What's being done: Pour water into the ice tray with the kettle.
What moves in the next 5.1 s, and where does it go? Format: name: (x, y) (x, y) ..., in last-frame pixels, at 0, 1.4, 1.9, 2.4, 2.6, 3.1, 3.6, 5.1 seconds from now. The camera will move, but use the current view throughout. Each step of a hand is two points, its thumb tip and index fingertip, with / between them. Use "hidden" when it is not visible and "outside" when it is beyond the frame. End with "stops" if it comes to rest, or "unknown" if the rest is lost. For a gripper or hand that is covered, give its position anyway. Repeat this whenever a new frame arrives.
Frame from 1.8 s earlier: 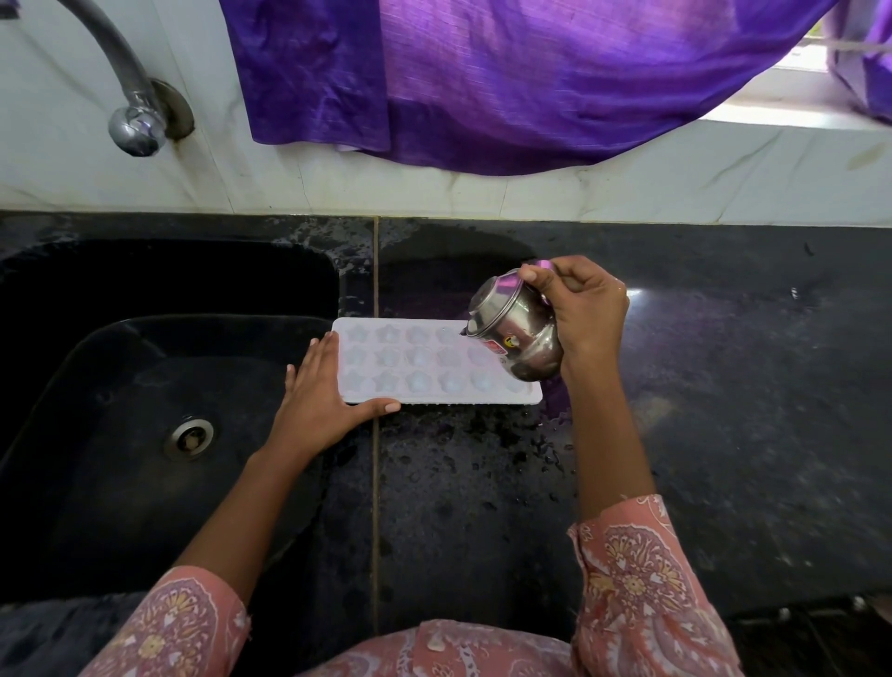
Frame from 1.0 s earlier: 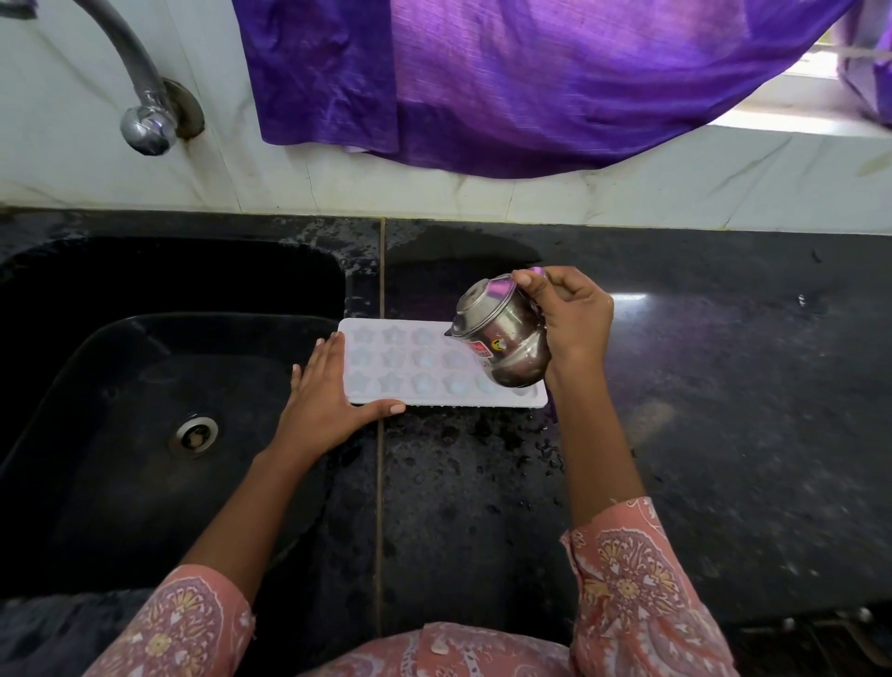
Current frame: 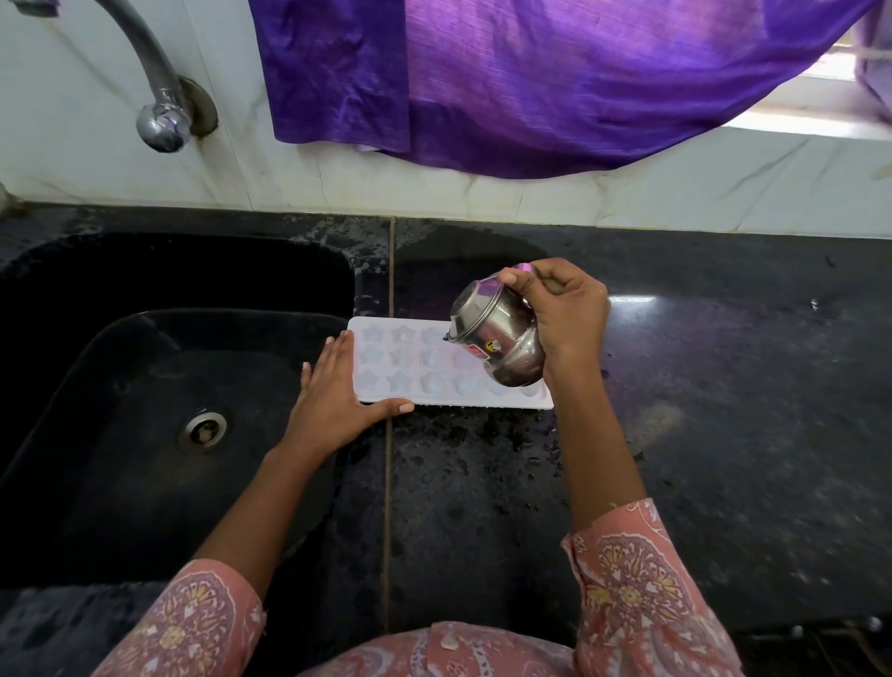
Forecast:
small steel kettle: (500, 331) (499, 326) (499, 328) (486, 323) (476, 326) (467, 325) (466, 317) (438, 321)
right hand: (498, 271)/(512, 268) (496, 264)/(510, 261) (496, 265)/(511, 263) (491, 265)/(503, 259) (477, 269)/(488, 262) (459, 268)/(469, 263) (453, 259)/(467, 255) (431, 266)/(444, 261)

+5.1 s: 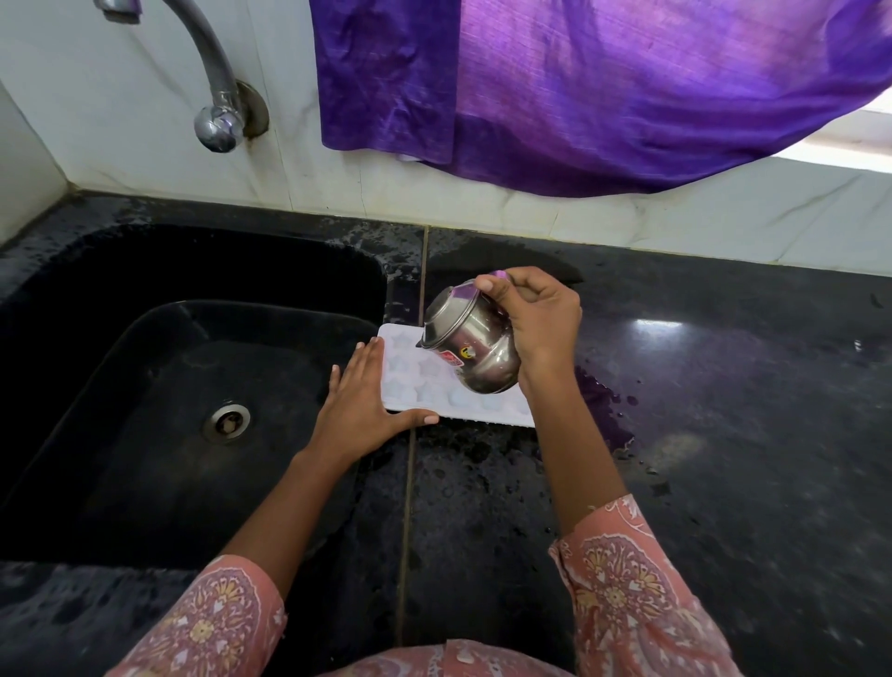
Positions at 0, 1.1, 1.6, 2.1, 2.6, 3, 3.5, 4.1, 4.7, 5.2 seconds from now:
small steel kettle: (474, 336) (468, 326) (466, 321) (462, 317) (469, 324) (560, 342) (647, 379) stops
right hand: (471, 281)/(485, 277) (461, 268)/(470, 269) (459, 263)/(469, 265) (454, 258)/(464, 261) (479, 266)/(492, 262) (583, 286)/(595, 285) (659, 321)/(676, 319) (647, 330)/(668, 327) (644, 325)/(663, 322) (648, 323)/(667, 317)

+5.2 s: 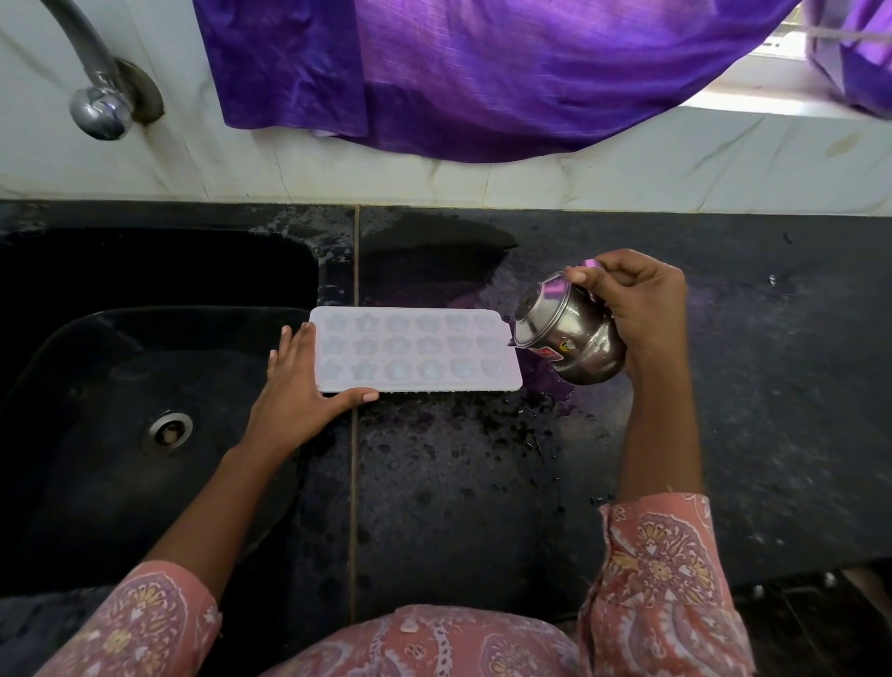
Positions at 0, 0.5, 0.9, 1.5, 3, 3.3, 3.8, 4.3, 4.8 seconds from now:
small steel kettle: (571, 329) (573, 329) (560, 328) (536, 329) (536, 322) (535, 323) (532, 315) (507, 323) (500, 326)
right hand: (563, 272)/(580, 264) (567, 270)/(582, 263) (563, 269)/(578, 264) (528, 274)/(544, 267) (525, 262)/(541, 256) (525, 264)/(540, 258) (541, 255)/(553, 252) (503, 265)/(516, 257) (489, 268)/(501, 262)

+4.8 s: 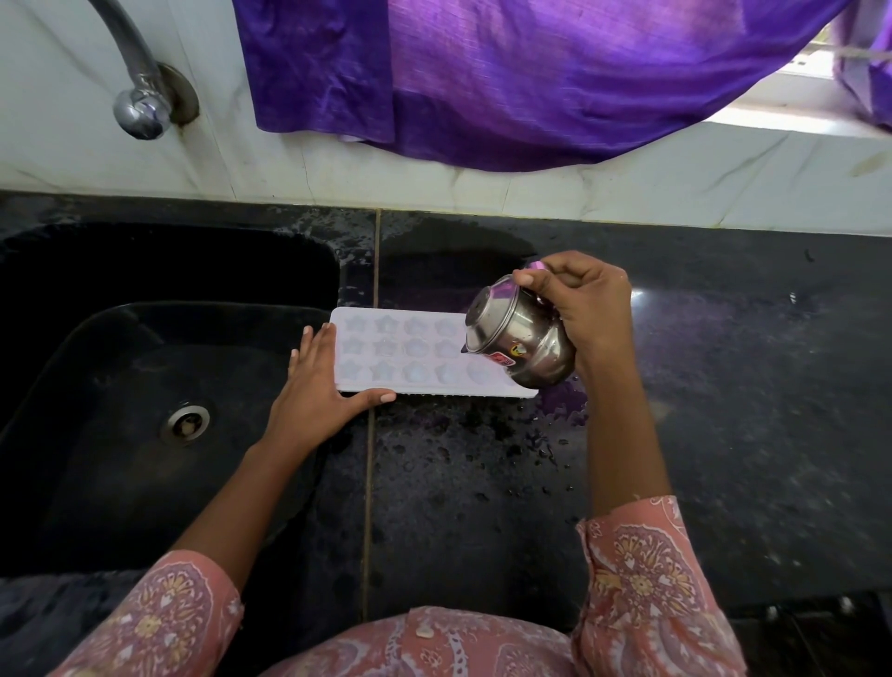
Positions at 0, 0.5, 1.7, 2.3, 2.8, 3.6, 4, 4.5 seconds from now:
small steel kettle: (521, 332) (520, 330) (521, 327) (516, 323) (495, 327) (512, 333) stops
right hand: (512, 275)/(525, 269) (507, 274)/(519, 266) (509, 268)/(520, 263) (519, 266)/(529, 259) (488, 271)/(502, 264) (497, 275)/(508, 270) (499, 273)/(509, 267) (502, 274)/(514, 266)

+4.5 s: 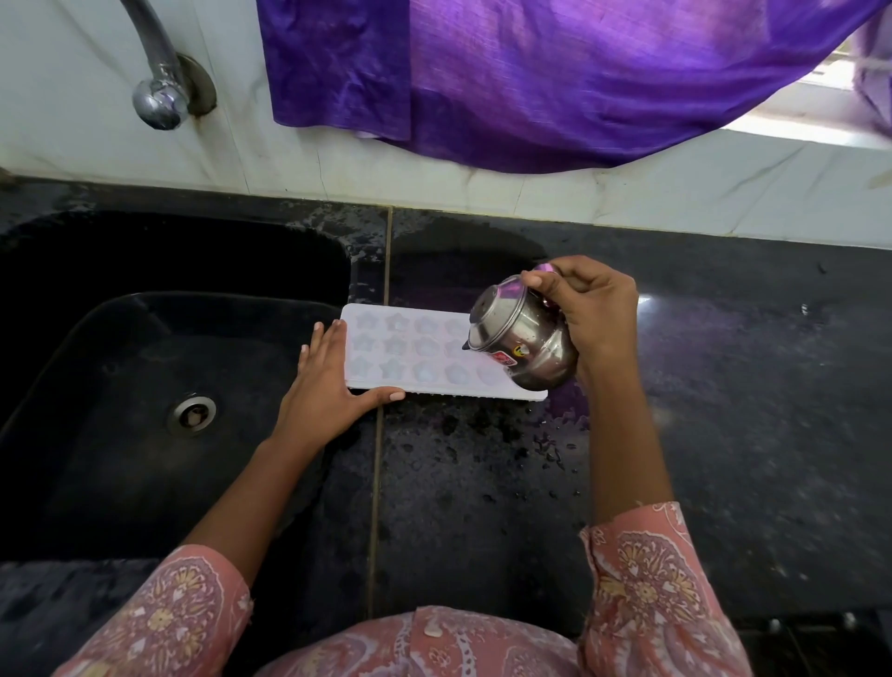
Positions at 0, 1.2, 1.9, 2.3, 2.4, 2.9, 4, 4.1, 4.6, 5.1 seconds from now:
small steel kettle: (524, 334) (494, 331) (492, 324) (497, 321) (498, 321) (494, 323) (487, 328) (484, 326) (455, 332) (451, 328)
right hand: (518, 276)/(531, 269) (481, 274)/(489, 270) (480, 264)/(488, 259) (485, 260)/(492, 256) (487, 258)/(493, 256) (483, 262)/(491, 259) (480, 268)/(486, 265) (479, 267)/(488, 264) (450, 275)/(452, 274) (435, 273)/(443, 270)

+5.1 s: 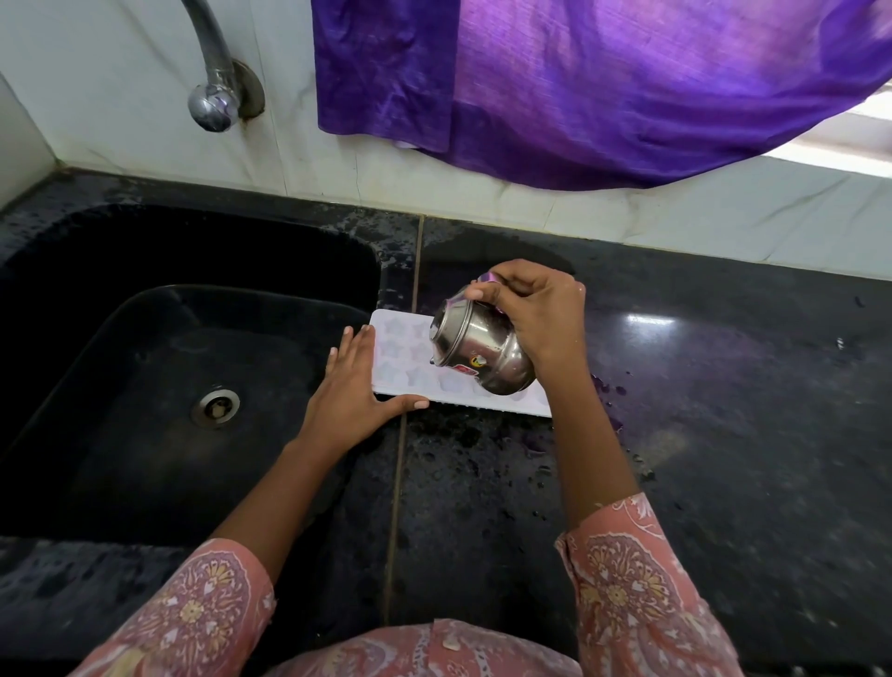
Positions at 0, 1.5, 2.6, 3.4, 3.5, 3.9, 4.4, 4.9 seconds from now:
small steel kettle: (484, 342) (485, 326) (466, 330) (439, 330) (440, 328) (445, 320) stops
right hand: (471, 287)/(480, 284) (467, 265)/(476, 259) (456, 274)/(465, 270) (417, 273)/(427, 276) (417, 273)/(427, 274) (422, 261)/(429, 265) (418, 258)/(432, 261) (417, 255)/(429, 256)

